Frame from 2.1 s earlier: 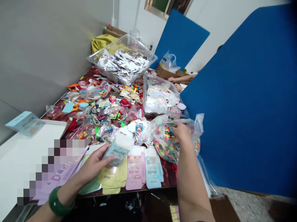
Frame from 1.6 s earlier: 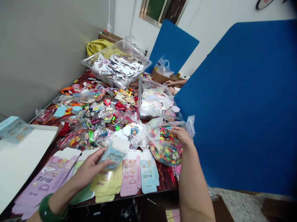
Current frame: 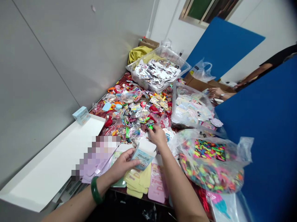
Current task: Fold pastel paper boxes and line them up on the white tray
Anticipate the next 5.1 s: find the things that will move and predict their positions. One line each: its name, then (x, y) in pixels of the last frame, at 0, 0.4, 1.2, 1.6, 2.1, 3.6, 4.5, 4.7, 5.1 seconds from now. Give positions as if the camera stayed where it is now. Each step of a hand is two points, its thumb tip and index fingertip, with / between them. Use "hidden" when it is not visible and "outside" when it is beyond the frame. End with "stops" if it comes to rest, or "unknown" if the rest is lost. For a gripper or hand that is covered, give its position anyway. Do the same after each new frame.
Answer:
light blue paper box: (144, 155) (139, 151) (136, 147) (137, 148) (136, 148) (142, 135) (124, 140) (122, 145) (124, 152)
bright green plastic clip: (150, 126) (157, 119) (155, 130) (153, 131) (162, 130) (158, 139) hidden hidden hidden
small clear trinket packet: hidden hidden hidden hidden hidden hidden (146, 145) (140, 141) (144, 146)
left hand: (142, 161)/(143, 153) (138, 155)/(139, 147) (134, 151)/(135, 144) (135, 153)/(136, 145) (135, 153)/(135, 145) (140, 138)/(141, 134) (124, 142)/(125, 136) (122, 148)/(122, 140) (123, 155)/(123, 146)
right hand: (150, 128)/(150, 128) (164, 115)/(162, 118) (164, 134)/(162, 130) (159, 130)/(162, 133) (163, 132)/(165, 134) (160, 138)/(162, 141) (149, 144)/(148, 145) (142, 145)/(142, 140) (149, 144)/(148, 142)

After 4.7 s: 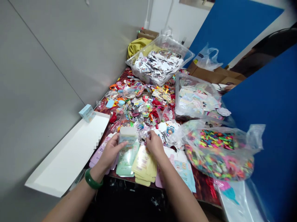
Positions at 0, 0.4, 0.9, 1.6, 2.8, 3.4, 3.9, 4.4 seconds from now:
light blue paper box: (128, 138) (129, 144) (132, 148) (129, 149) (125, 156) (126, 155) (115, 140) (87, 113)
left hand: (128, 141)/(128, 133) (129, 147)/(129, 139) (134, 152)/(134, 144) (128, 152)/(128, 142) (121, 165)/(124, 158) (119, 163)/(125, 157) (109, 143)/(109, 133) (89, 118)/(88, 114)
right hand: (147, 137)/(147, 133) (154, 136)/(152, 133) (139, 151)/(131, 149) (127, 160)/(126, 156) (131, 164)/(128, 158) (134, 164)/(127, 159) (150, 157)/(148, 150) (182, 169)/(187, 166)

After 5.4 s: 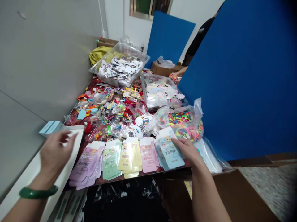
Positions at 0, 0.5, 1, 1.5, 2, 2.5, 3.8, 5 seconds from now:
light blue paper box: (169, 150) (117, 155) (120, 153) (121, 154) (119, 154) (119, 157) (115, 142) (123, 141)
left hand: (81, 136)/(76, 133) (110, 157)/(126, 146) (123, 148)/(125, 142) (121, 144)/(113, 139) (121, 149)/(123, 143) (123, 154)/(126, 147) (114, 143)/(114, 136) (121, 142)/(122, 136)
right hand: (169, 139)/(168, 143) (121, 142)/(115, 140) (122, 143)/(121, 133) (123, 141)/(123, 133) (121, 140)/(121, 132) (120, 139)/(119, 141) (153, 97)/(152, 98) (152, 100)/(152, 100)

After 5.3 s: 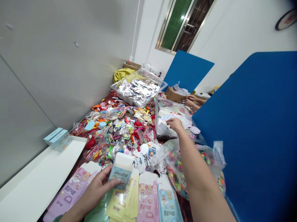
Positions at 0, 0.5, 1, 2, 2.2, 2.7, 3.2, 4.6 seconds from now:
light blue paper box: (122, 173) (121, 173) (122, 169) (122, 179) (119, 181) (124, 180) stops
pale sticker card: hidden (168, 120) (167, 113) hidden hidden hidden hidden hidden
round white sticker: hidden hidden hidden (144, 149) (143, 153) (132, 172) hidden hidden
left hand: (120, 179)/(123, 170) (120, 178)/(123, 169) (122, 172)/(124, 163) (117, 187)/(120, 173) (114, 187)/(118, 172) (121, 186)/(123, 174) (120, 185)/(123, 173) (122, 180)/(122, 170)
right hand: (168, 123)/(166, 123) (167, 123)/(168, 118) (171, 114)/(170, 115) (144, 153)/(146, 146) (144, 152)/(146, 149) (137, 167)/(139, 170) (132, 171)/(130, 173) (188, 154)/(188, 156)

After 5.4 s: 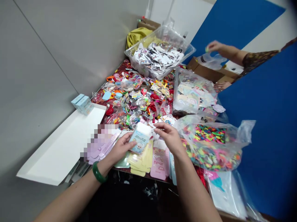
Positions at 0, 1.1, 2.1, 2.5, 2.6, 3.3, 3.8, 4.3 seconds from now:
small pink plastic clip: (152, 126) (154, 124) (144, 133) hidden hidden hidden hidden hidden
right hand: (153, 131)/(152, 128) (155, 125)/(153, 126) (148, 133)/(145, 133) (154, 122)/(153, 124) (154, 122)/(153, 123) (157, 123)/(156, 126) (154, 115)/(152, 115) (153, 114)/(152, 114)

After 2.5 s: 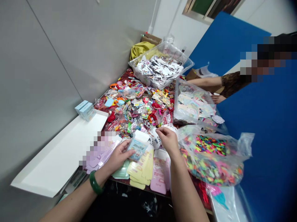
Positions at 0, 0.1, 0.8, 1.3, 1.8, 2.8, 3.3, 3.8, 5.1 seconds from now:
light blue paper box: (138, 146) (138, 147) (138, 147) (140, 149) (137, 146) (129, 143) (127, 143) (137, 153) (145, 153)
tiny clear accessory bag: hidden hidden hidden hidden (153, 125) (136, 166) (133, 168) (141, 145) hidden
left hand: (135, 151)/(136, 142) (135, 151)/(136, 142) (136, 149)/(136, 142) (139, 153)/(139, 145) (136, 150)/(135, 142) (128, 148)/(127, 140) (126, 148)/(126, 140) (135, 158)/(137, 148) (140, 154)/(144, 154)
right hand: (156, 132)/(154, 133) (155, 131)/(154, 132) (159, 132)/(157, 135) (156, 124)/(154, 124) (154, 123)/(153, 122) (138, 168)/(137, 166) (137, 170)/(135, 172) (148, 147)/(145, 150) (148, 153)/(148, 153)

